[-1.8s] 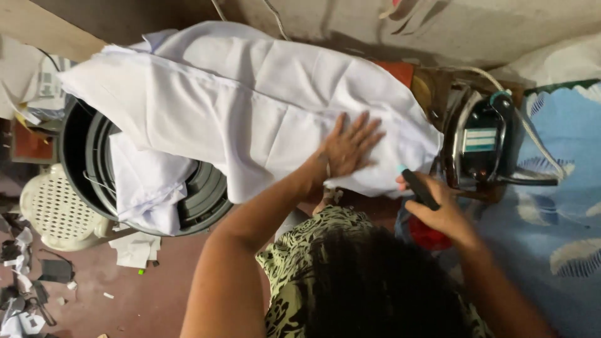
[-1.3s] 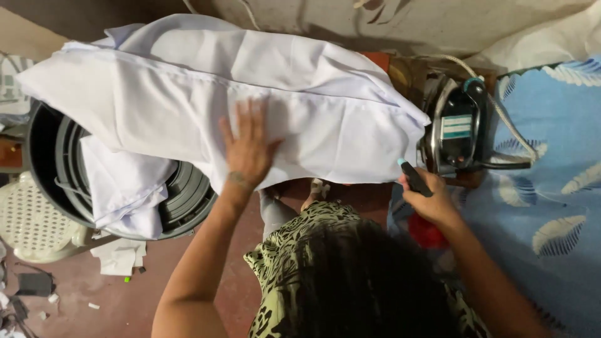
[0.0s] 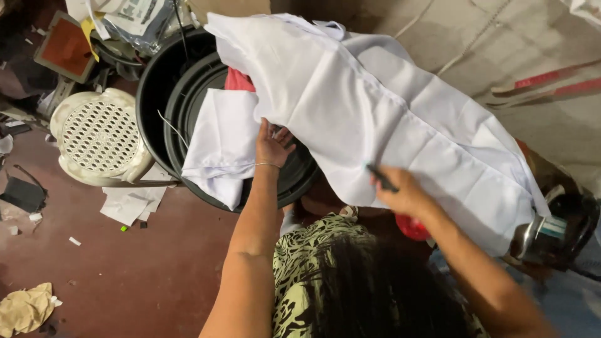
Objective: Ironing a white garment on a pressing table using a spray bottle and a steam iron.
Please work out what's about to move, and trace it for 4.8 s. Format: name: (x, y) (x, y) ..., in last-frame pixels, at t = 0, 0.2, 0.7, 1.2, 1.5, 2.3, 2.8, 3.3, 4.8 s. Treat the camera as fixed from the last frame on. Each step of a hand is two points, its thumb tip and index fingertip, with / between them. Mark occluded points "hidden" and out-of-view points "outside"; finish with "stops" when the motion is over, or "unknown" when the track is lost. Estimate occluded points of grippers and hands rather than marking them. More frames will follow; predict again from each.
large white garment: (385, 127) (382, 119) (366, 115) (355, 110) (356, 110) (381, 114) (398, 131) (396, 128) (393, 125)
red spray bottle with black trigger head: (404, 211) (396, 198) (365, 160) (331, 130) (322, 111) (435, 192) (408, 194) (379, 173) (370, 154)
left hand: (261, 116)/(277, 122) (265, 124)/(266, 133) (249, 142)/(247, 151) (253, 144)/(244, 128) (261, 147)/(253, 133) (388, 151)/(387, 118) (325, 125)/(326, 107) (326, 126)/(334, 106) (325, 127)/(324, 96)
right hand: (379, 191)/(374, 185) (371, 184)/(369, 175) (339, 138)/(337, 131) (301, 111)/(297, 103) (290, 94)/(285, 86) (420, 156)/(436, 132) (393, 177)/(385, 157) (358, 152)/(352, 142) (343, 128)/(339, 126)

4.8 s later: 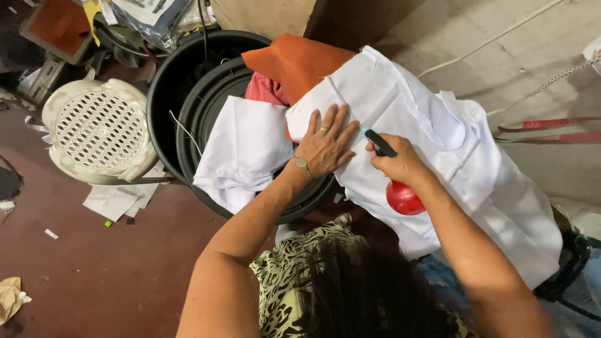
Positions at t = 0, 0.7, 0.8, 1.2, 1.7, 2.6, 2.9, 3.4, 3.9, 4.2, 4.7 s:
large white garment: (427, 160) (427, 157) (428, 158) (430, 159) (427, 153) (408, 152) (404, 149) (415, 154) (408, 152) (422, 153) (414, 155)
red spray bottle with black trigger head: (401, 185) (393, 167) (392, 165) (392, 156) (421, 212) (434, 293) (411, 286) (422, 301) (449, 310) (466, 306) (483, 287)
left hand: (357, 153)/(358, 121) (356, 152)/(356, 117) (356, 151)/(355, 117) (357, 150)/(356, 115) (338, 132)/(336, 97) (371, 141)/(370, 101) (353, 111)/(349, 69) (345, 102)/(344, 58) (361, 111)/(368, 80) (409, 160)/(406, 120) (393, 161)/(391, 122)
right hand: (376, 156)/(370, 152) (369, 141)/(362, 135) (366, 140)/(359, 134) (365, 128)/(358, 122) (398, 187)/(389, 172) (424, 257)/(426, 253) (404, 259)/(403, 247) (419, 276)/(416, 263) (452, 289)/(456, 285) (462, 292)/(471, 283) (474, 275)/(478, 282)

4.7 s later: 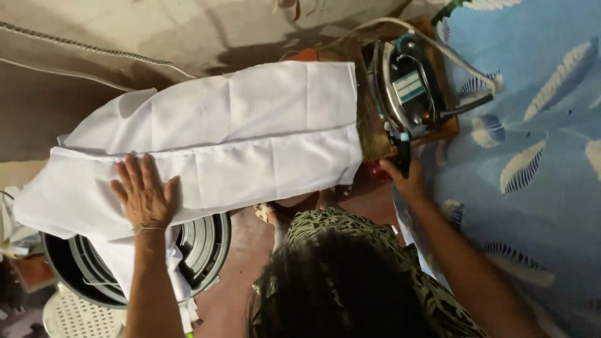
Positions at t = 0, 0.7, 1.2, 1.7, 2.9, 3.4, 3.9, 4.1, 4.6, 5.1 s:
large white garment: (202, 146) (190, 148) (172, 159) (168, 153) (157, 172) (178, 167) (179, 167) (190, 166) (199, 144) (264, 125)
black and chrome iron with teal dial: (409, 86) (412, 85) (411, 87) (418, 88) (330, 122) (218, 105) (288, 150) (249, 146) (315, 114) (415, 91)
left hand: (178, 179)/(144, 156) (222, 138)/(194, 117) (229, 136)/(203, 112) (226, 136)/(200, 112) (195, 135)/(165, 118) (186, 136)/(164, 118) (188, 132)/(172, 114) (190, 130)/(172, 109) (222, 113)/(197, 96) (311, 138)/(293, 121)
right hand: (377, 160)/(392, 159) (427, 78)/(430, 68) (421, 60)/(422, 81) (426, 56)/(437, 77) (326, 116)/(354, 118) (190, 95)/(218, 93) (273, 149)/(292, 146) (225, 148)/(249, 139) (288, 119)/(313, 116) (390, 78)/(376, 59)

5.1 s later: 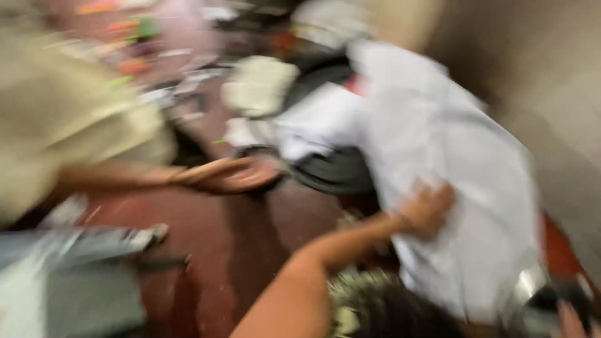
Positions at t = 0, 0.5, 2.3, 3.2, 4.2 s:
large white garment: (446, 174) (379, 129) (379, 129) (403, 112) (427, 110)
black and chrome iron with teal dial: (545, 305) (545, 298) (565, 308) stops
left hand: (443, 218)/(454, 196) (359, 204)/(355, 175) (247, 196)/(259, 193) (411, 114)/(407, 89) (458, 203)/(464, 201)
right hand: (548, 273)/(563, 253) (590, 288)/(569, 300) (294, 197)/(294, 191) (524, 171)/(531, 163) (482, 225)/(474, 214)

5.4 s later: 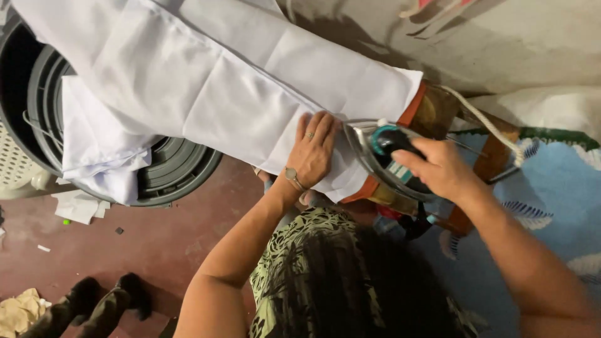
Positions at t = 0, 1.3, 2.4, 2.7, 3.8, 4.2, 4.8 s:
large white garment: (230, 84) (217, 74) (170, 50) (159, 34) (150, 48) (197, 74) (196, 64)
black and chrome iron with teal dial: (394, 160) (330, 122) (283, 97) (319, 117) (272, 86) (312, 109) (302, 104)
left hand: (329, 141)/(336, 122) (280, 117)/(272, 82) (218, 73)/(200, 32) (214, 72)/(194, 29) (198, 65)/(184, 30) (235, 64)/(200, 41) (210, 65)/(196, 35)
right hand: (396, 156)/(416, 172) (322, 114)/(348, 123) (257, 74)/(279, 88) (300, 97)/(311, 109) (240, 64)/(258, 71) (289, 93)/(305, 105) (277, 86)/(293, 98)

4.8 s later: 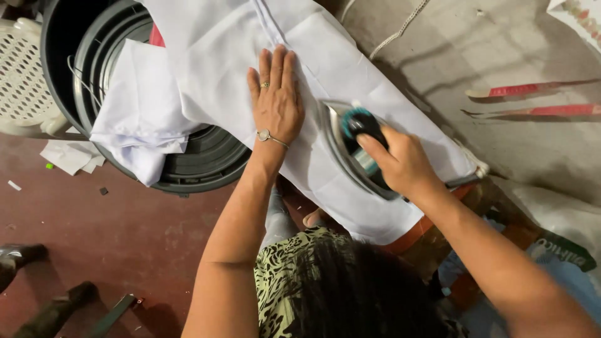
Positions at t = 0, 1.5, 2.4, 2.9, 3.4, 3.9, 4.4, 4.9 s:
large white garment: (305, 99) (302, 108) (301, 111) (297, 112) (299, 113) (307, 126) (299, 114) (294, 101)
black and chrome iron with teal dial: (362, 148) (393, 125) (396, 185) (338, 128) (357, 146) (394, 194) (364, 159) (375, 171)
left hand: (291, 85)/(288, 53) (316, 94)/(285, 63) (327, 95)/(290, 54) (275, 77)/(276, 47) (279, 78)/(279, 47) (277, 79)/(266, 47) (284, 83)/(270, 48) (286, 86)/(273, 49)
right hand: (364, 138)/(369, 150) (396, 102)/(414, 126) (404, 180)/(413, 192) (340, 114)/(353, 131) (363, 137)/(370, 148) (398, 187)/(404, 199) (368, 151)/(367, 151) (377, 165)/(380, 168)

